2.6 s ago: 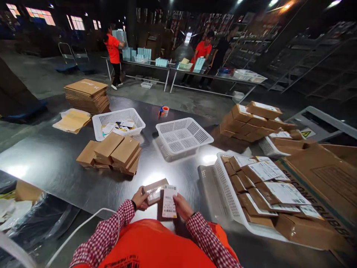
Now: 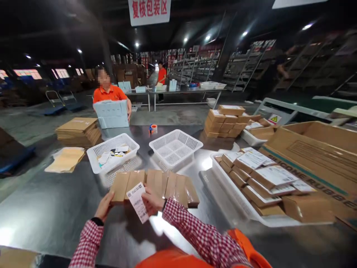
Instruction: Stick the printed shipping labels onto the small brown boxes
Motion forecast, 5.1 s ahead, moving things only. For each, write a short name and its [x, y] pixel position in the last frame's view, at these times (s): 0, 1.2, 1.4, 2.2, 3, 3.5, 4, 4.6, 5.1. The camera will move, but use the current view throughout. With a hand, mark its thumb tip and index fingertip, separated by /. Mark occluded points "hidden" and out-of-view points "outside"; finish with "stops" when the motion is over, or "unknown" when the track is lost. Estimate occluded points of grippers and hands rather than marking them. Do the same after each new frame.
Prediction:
strip of shipping labels: hidden [211, 199] [205, 219] [198, 238] [205, 233] [198, 239] [189, 246] [202, 263] [193, 266]
small brown taped box: [190, 193] [190, 193] [190, 193] [190, 193] [190, 193] [196, 207] [203, 226] [200, 226] [198, 225]
white shipping label: hidden hidden hidden hidden hidden hidden hidden [210, 238] [200, 221]

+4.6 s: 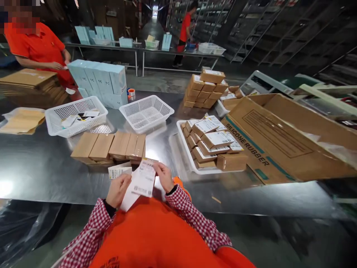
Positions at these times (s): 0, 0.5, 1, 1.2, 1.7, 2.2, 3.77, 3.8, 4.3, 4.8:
strip of shipping labels: [132, 194] [134, 197] [143, 196] [144, 197] [150, 201] [137, 192] [137, 180] [137, 180] [134, 174] [136, 174]
white shipping label: [145, 179] [150, 171] [154, 169] [152, 170] [151, 170] stops
left hand: [131, 176]/[130, 186] [136, 192]/[136, 195] [144, 189]/[145, 191] [145, 190]/[145, 193] [151, 196]/[152, 196] [135, 179]/[134, 183] [124, 174]/[126, 177] [124, 172]/[126, 175] [135, 165]/[136, 166] [137, 166]/[136, 166]
right hand: [157, 163]/[155, 166] [153, 170]/[155, 166] [156, 168]/[157, 163] [154, 168]/[155, 162] [153, 168]/[153, 159] [140, 179]/[138, 176] [137, 138]/[140, 133] [137, 139]/[139, 134] [137, 139]/[140, 131] [141, 135]/[143, 132]

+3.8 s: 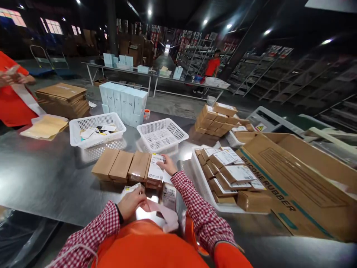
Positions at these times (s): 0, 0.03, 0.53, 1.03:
strip of shipping labels: [158, 212] [158, 212] [150, 201] [153, 202]
left hand: [144, 202]/[145, 205] [145, 200]/[146, 203] [152, 191]/[152, 192] [154, 192]/[152, 193]

